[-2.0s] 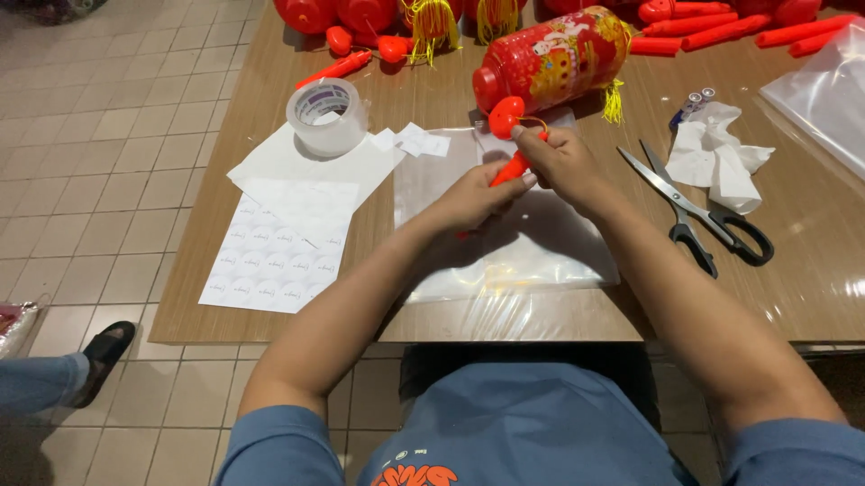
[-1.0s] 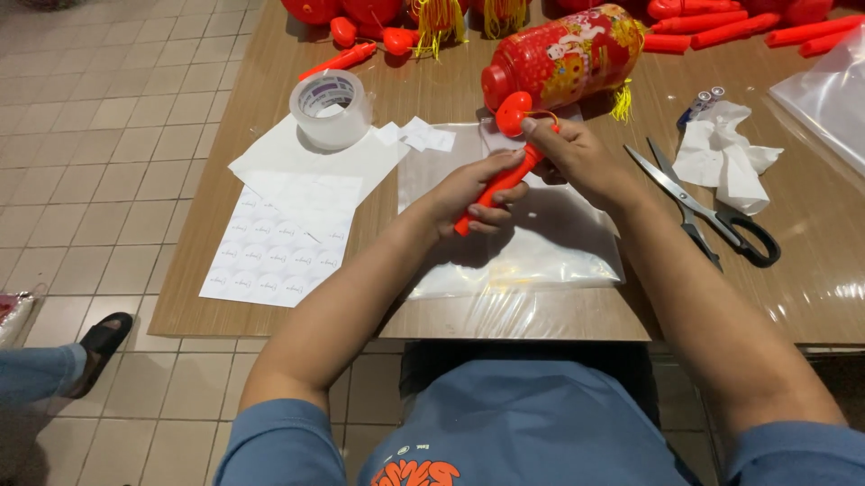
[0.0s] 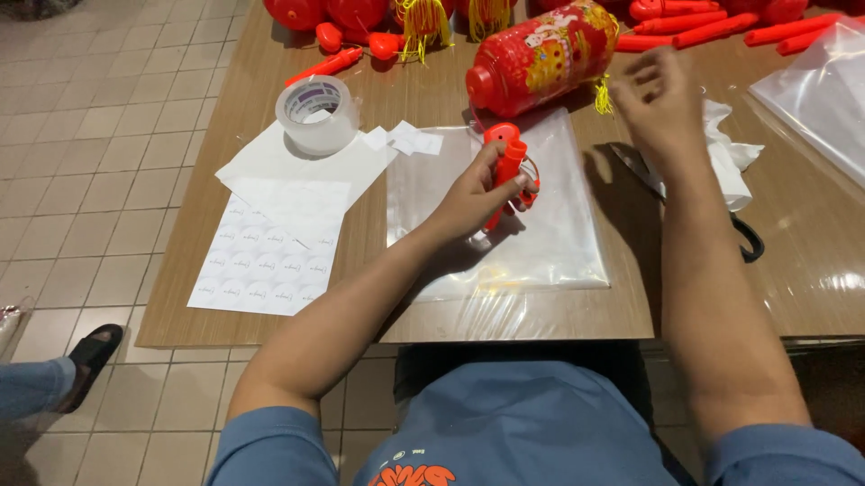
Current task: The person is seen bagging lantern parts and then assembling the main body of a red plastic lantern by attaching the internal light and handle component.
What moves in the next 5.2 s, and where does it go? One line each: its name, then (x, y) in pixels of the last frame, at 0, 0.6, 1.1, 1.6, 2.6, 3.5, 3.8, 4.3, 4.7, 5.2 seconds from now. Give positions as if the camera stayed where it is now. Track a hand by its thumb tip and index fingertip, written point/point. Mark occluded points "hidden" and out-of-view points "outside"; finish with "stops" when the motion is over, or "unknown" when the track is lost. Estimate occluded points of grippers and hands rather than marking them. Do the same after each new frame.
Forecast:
red plastic lantern handle: (504, 178) (510, 178) (510, 178) (513, 179) (510, 185) (515, 182) (516, 182) (515, 181) (511, 178) (486, 156)
blue and silver AA battery: (677, 104) (677, 103) (550, 122) (536, 139) (521, 146) hidden hidden hidden hidden hidden
blue and silver AA battery: (692, 96) (692, 96) (692, 96) (692, 96) (692, 96) (695, 91) (693, 80) (534, 126) (523, 139) (496, 116)
left hand: (523, 177)/(525, 153) (528, 184)/(530, 159) (530, 188)/(530, 162) (527, 191)/(530, 166) (527, 194)/(533, 165) (534, 187)/(538, 162) (534, 188)/(540, 161) (529, 184)/(535, 156) (526, 180)/(532, 154) (504, 150)/(493, 121)
right hand: (611, 89)/(626, 79) (661, 108)/(673, 100) (557, 121)/(556, 98) (529, 146)/(522, 120) (522, 154)/(519, 124) (680, 96)/(703, 81) (687, 78)/(703, 71) (541, 122)/(541, 103) (527, 143)/(518, 123) (532, 214)/(521, 188)

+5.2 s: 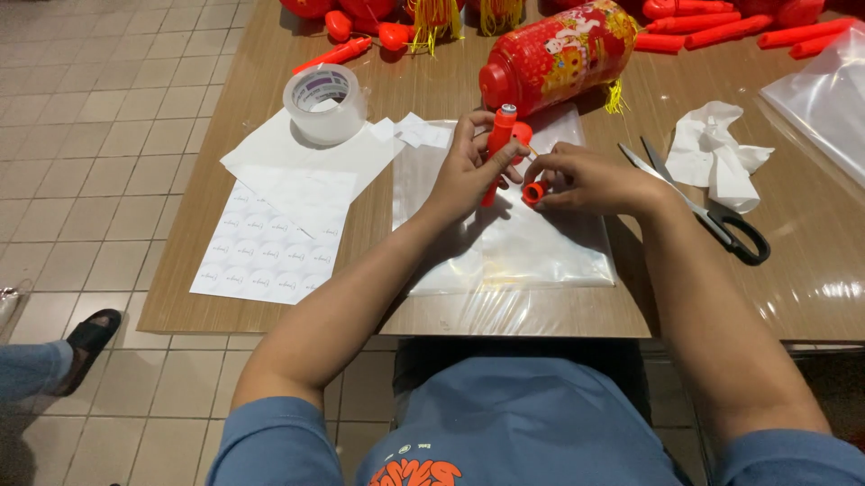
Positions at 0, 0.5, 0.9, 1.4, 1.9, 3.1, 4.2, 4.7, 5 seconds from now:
red plastic lantern handle: (496, 151) (499, 155) (505, 162) (505, 167) (505, 174) (507, 171) (508, 165) stops
red heart-shaped piece on a wire: (519, 134) (544, 135) (525, 137) stops
blue and silver AA battery: (508, 111) (529, 143) hidden hidden hidden hidden hidden hidden hidden
left hand: (515, 145)/(504, 117) (513, 167)/(520, 138) (507, 174)/(518, 146) (503, 180)/(514, 153) (508, 188)/(516, 165) (510, 177)/(519, 170) (518, 185)/(523, 161) (507, 180)/(523, 156) (505, 180)/(520, 158)
right hand: (539, 211)/(529, 185) (551, 171)/(557, 141) (538, 173)/(540, 143) (531, 178)/(531, 150) (528, 185)/(525, 159) (531, 182)/(526, 155) (533, 177)/(525, 144) (532, 161)/(530, 167) (531, 177)/(528, 160)

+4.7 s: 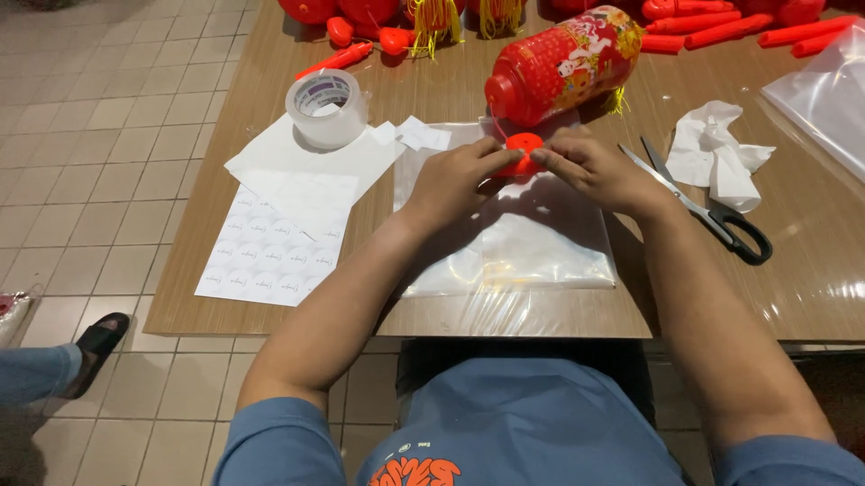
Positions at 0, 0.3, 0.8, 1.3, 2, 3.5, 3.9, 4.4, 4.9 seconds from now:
red plastic lantern handle: (511, 165) (513, 165) (515, 165) (516, 163) (519, 168) (522, 156) (524, 152) (518, 144) (505, 130)
red heart-shaped piece on a wire: (524, 144) (524, 144) (524, 144) (524, 144) (524, 144) (548, 157) (553, 154) (553, 146) (543, 133)
left hand: (506, 182)/(522, 158) (504, 182)/(518, 159) (507, 184)/(520, 159) (505, 183)/(520, 156) (504, 179)/(517, 160) (528, 161)/(536, 159) (519, 157)/(534, 162) (517, 153)/(520, 167) (502, 136)/(501, 155)
right hand: (531, 163)/(529, 169) (530, 179)/(527, 162) (532, 184)/(530, 151) (532, 181)/(525, 158) (522, 180)/(516, 168) (538, 139)/(527, 151) (542, 134)/(526, 143) (608, 82)/(580, 107) (585, 97)/(569, 122)

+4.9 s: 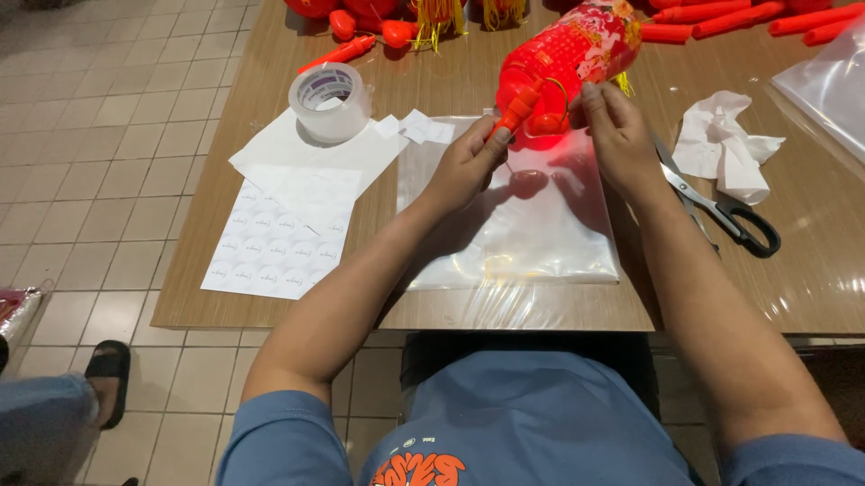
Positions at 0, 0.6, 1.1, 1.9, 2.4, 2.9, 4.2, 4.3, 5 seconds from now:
red plastic lantern handle: (508, 123) (453, 108) (458, 108) (537, 183) (523, 194) stops
red heart-shaped piece on a wire: (546, 124) (503, 77) (509, 81) (551, 142) (561, 135) stops
left hand: (505, 129)/(504, 148) (442, 89)/(472, 104) (449, 91)/(477, 108) (539, 207)/(530, 188) (513, 211)/(519, 193) stops
right hand: (589, 89)/(573, 114) (579, 97)/(564, 117) (573, 100)/(560, 121) (570, 94)/(522, 131) (561, 124)/(542, 116) (553, 130)/(542, 121) stops

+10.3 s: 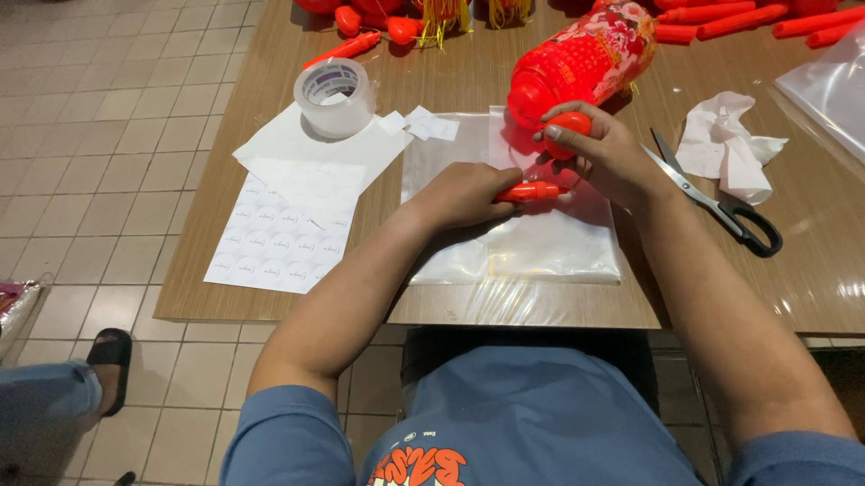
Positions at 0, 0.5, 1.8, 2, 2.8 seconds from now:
red plastic lantern handle: (520, 192) (520, 192) (466, 115) (459, 111) (437, 93)
red heart-shaped piece on a wire: (568, 134) (565, 134) (530, 74) (516, 71) (476, 50)
left hand: (511, 209)/(522, 184) (511, 209)/(521, 183) (456, 94)/(485, 121) (442, 87)/(480, 115) (405, 73)/(461, 92)
right hand: (549, 133)/(544, 115) (549, 136)/(544, 117) (575, 104)/(550, 118) (570, 108)/(561, 137) (555, 122)/(558, 124)

